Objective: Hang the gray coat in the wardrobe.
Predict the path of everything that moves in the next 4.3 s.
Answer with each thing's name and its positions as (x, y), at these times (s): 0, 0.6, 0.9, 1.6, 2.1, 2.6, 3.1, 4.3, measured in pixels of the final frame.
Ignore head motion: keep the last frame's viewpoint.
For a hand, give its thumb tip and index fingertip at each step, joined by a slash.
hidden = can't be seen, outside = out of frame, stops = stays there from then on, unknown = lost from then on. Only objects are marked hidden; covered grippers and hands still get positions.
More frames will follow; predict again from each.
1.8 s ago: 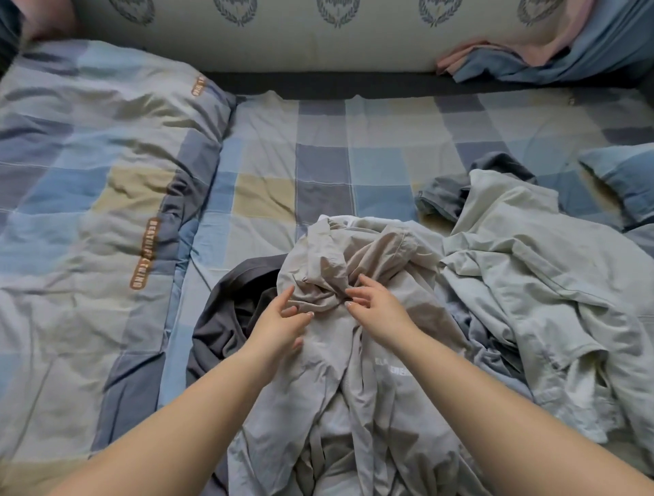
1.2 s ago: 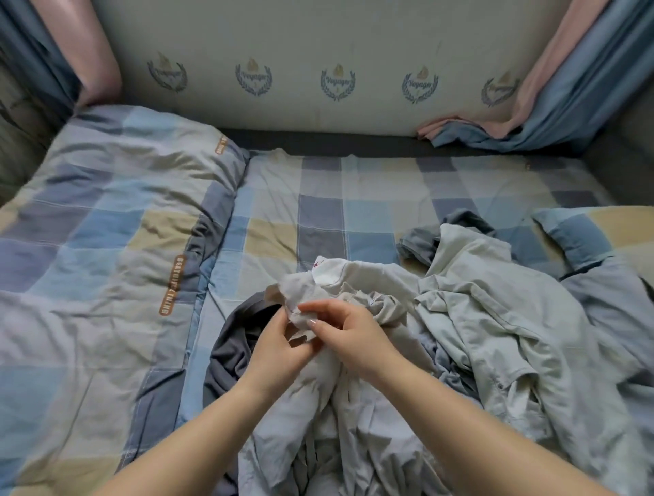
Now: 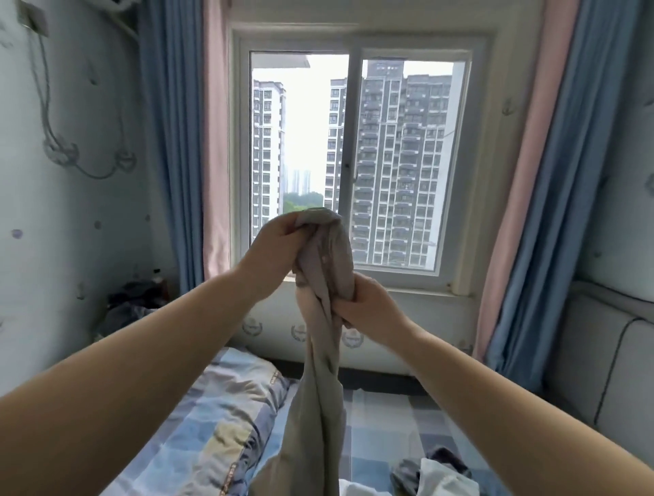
gray hooded zip coat: (317, 399) (395, 404) (445, 454) outside hidden hidden hidden hidden
left hand: (312, 233)/(335, 220) (411, 284)/(392, 259) (421, 292)/(398, 270) unknown
right hand: (336, 306)/(332, 304) (429, 204)/(432, 202) (489, 187)/(504, 177) unknown

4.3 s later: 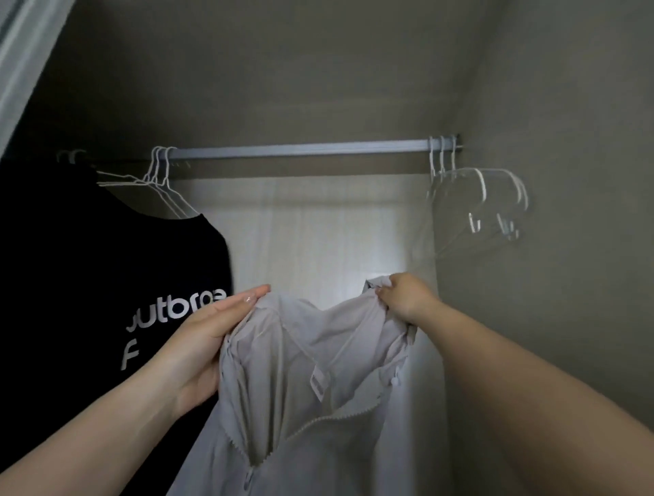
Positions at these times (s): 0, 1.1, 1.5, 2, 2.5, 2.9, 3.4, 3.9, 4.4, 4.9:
gray hooded zip coat: (307, 419) (306, 329) (278, 365) (197, 489) outside outside outside outside outside outside
white wire hanger: (437, 205) (438, 204) (385, 234) (339, 335) (335, 353) (333, 355) (312, 400) (307, 408) (315, 409) (269, 433)
left hand: (256, 303)/(274, 289) (300, 254)/(295, 232) (273, 280)/(265, 255) (240, 362)/(248, 344) (197, 397)/(218, 403) (201, 415)/(215, 393) (246, 399)/(267, 373) (271, 353)/(278, 352) (262, 350)/(271, 347) (219, 384)/(226, 397)
right hand: (379, 288)/(378, 300) (465, 162)/(455, 151) (440, 210)/(427, 199) (394, 299)/(405, 296) (388, 320)/(412, 317) (395, 325)/(418, 327) (371, 358)/(396, 362) (353, 415)/(344, 376) outside outside

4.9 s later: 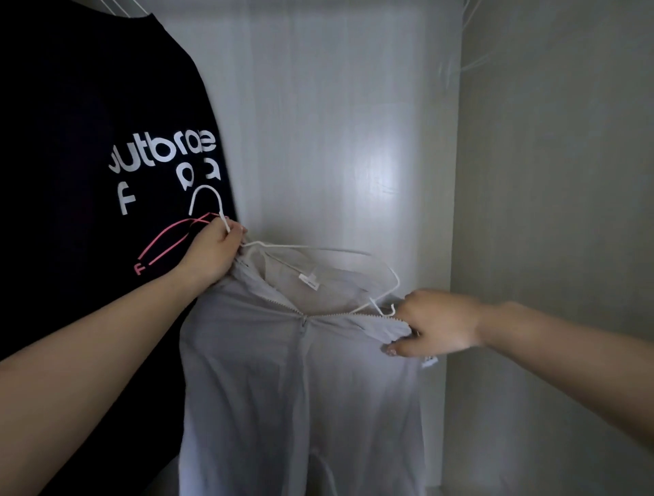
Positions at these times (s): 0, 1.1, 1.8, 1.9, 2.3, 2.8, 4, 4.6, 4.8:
gray hooded zip coat: (301, 378) (305, 395) (331, 397) (341, 390) (351, 389) (361, 385) (278, 413) (260, 417) (250, 423)
white wire hanger: (291, 268) (277, 276) (319, 269) (323, 257) (350, 246) (358, 239) (293, 261) (244, 239) (243, 255)
left hand: (236, 223)/(247, 234) (222, 245)/(231, 264) (307, 245)/(298, 239) (295, 261)/(286, 249) (279, 256)/(270, 234) (288, 252)/(297, 252) (301, 266)/(309, 259) (223, 240)/(236, 235) (212, 261)/(226, 258)
right hand: (382, 349)/(399, 335) (386, 327)/(414, 310) (375, 289)/(352, 262) (393, 280)/(375, 264) (421, 288)/(415, 280) (418, 275)/(408, 272) (258, 330)/(264, 295) (325, 407)/(328, 385) (334, 350)/(367, 351)

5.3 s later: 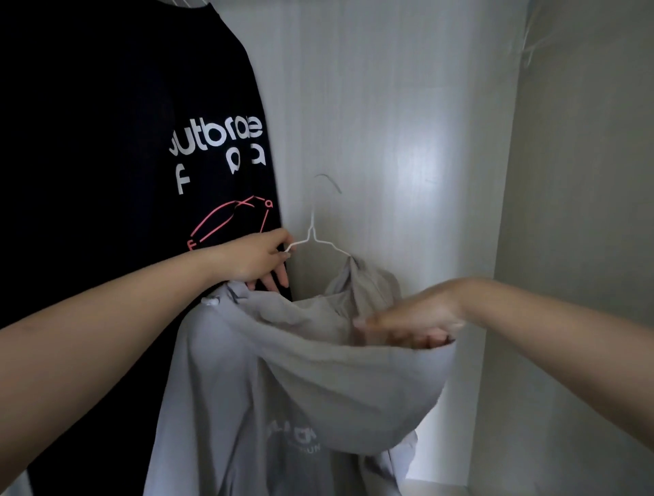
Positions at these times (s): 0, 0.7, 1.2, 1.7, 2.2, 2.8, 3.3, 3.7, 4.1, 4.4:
gray hooded zip coat: (291, 394) (320, 386) (310, 390) (340, 330) (332, 217) (240, 106) (208, 124) (201, 124) (208, 207) (208, 207)
white wire hanger: (312, 251) (327, 222) (307, 238) (334, 163) (307, 45) outside outside outside outside outside
left hand: (290, 250)/(296, 254) (301, 226)/(313, 225) (288, 242)/(299, 240) (358, 156)/(349, 151) (313, 37)/(324, 58) outside outside outside (61, 41)/outside outside
right hand: (352, 332)/(370, 368) (340, 381)/(338, 368) (362, 317)/(360, 320) (345, 212)/(338, 215) (313, 90)/(290, 84) outside outside outside (115, 23)/outside outside

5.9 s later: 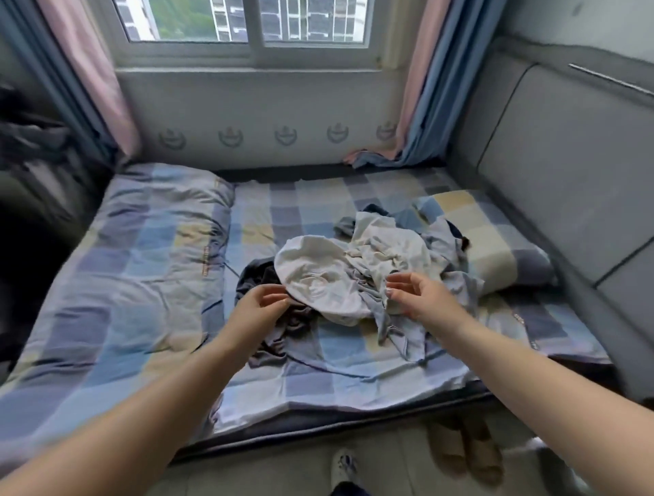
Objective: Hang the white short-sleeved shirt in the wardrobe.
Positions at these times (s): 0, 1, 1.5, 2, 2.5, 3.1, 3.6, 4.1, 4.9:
white short-sleeved shirt: (317, 276) (317, 276) (315, 272) (326, 259) (349, 252) (374, 232) (534, 318) hidden hidden
left hand: (288, 299)/(287, 290) (294, 295)/(295, 293) (306, 296)/(309, 295) (310, 278)/(311, 281) (315, 238)/(310, 236) (356, 135)/(343, 134) (559, 169)/(552, 157) unknown
right hand: (385, 292)/(383, 281) (319, 295)/(321, 292) (321, 298)/(320, 296) (347, 282)/(352, 283) (382, 238)/(390, 240) (469, 155)/(486, 155) outside unknown

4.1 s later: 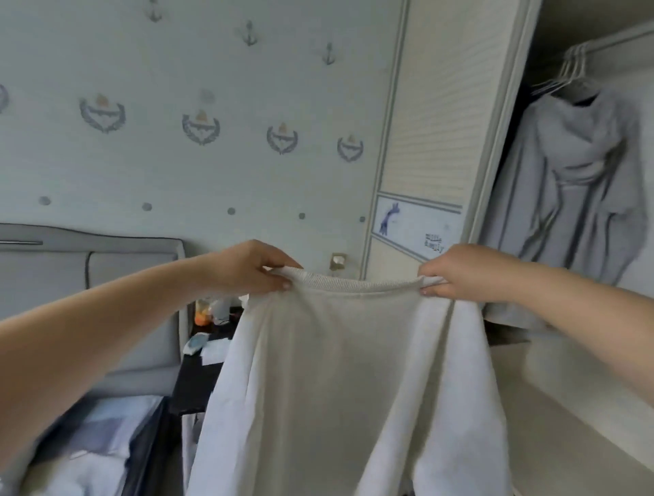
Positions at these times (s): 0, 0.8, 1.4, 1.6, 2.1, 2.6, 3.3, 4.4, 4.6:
white short-sleeved shirt: (347, 389) (590, 301) (615, 227) (639, 202) outside outside (637, 223) (575, 272) (590, 275)
left hand: (288, 284)/(307, 275) (520, 214)/(512, 224) (576, 150)/(589, 151) (604, 118)/(616, 118) outside outside (653, 162)/outside (604, 205)/(614, 206) (621, 204)/(638, 202)
right hand: (416, 292)/(432, 288) outside outside outside outside outside outside outside outside

